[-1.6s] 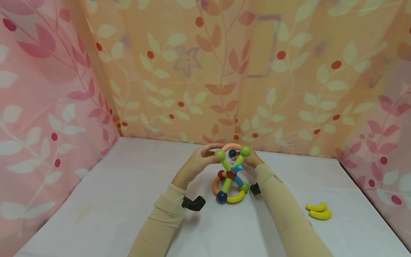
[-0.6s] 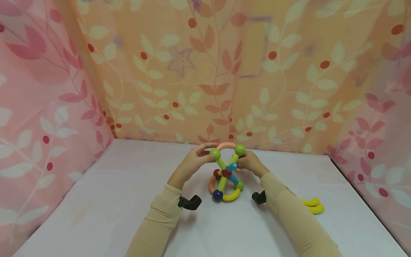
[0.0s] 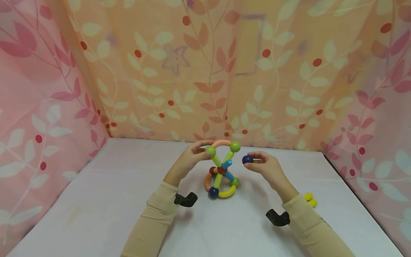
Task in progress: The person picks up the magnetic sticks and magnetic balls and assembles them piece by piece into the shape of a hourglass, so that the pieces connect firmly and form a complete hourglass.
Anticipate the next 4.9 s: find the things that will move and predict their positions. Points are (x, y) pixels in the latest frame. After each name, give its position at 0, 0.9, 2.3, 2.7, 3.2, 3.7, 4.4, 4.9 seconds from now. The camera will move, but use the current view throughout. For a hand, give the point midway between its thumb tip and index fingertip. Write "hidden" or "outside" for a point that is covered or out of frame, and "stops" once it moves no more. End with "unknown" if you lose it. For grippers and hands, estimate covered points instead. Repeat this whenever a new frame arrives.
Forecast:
dark blue magnetic ball: (247, 160) (232, 160) stops
yellow curved magnetic stick: (308, 197) (308, 197) (308, 197) (308, 197) (308, 197) (303, 197) (299, 196) (296, 195)
right hand: (245, 159) (230, 159) (273, 171) (292, 180) (297, 189) (302, 192) (294, 193) (290, 193)

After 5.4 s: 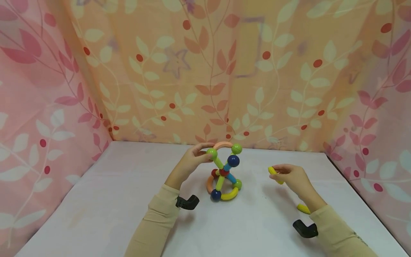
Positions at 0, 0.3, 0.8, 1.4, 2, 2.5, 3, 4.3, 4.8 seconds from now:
dark blue magnetic ball: (234, 161) (234, 161) (234, 161) (234, 161) (234, 161) (234, 161) (229, 168) (241, 163) (241, 163)
yellow curved magnetic stick: (275, 176) (261, 163) (249, 155) (245, 158) (242, 159) (242, 159) (242, 158) (235, 149) (235, 149)
right hand: (271, 172) (261, 157) (251, 149) (248, 152) (245, 155) (245, 157) (236, 184) (285, 189) (302, 201)

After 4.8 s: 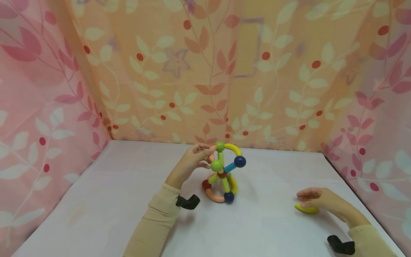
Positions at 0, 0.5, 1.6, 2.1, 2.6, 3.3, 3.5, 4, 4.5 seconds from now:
yellow curved magnetic stick: (307, 210) (307, 208) (263, 188) (236, 177) (232, 173) (229, 172) stops
right hand: (300, 200) (309, 208) (262, 188) (238, 177) (233, 174) (231, 173) (231, 172) (230, 172) (251, 165)

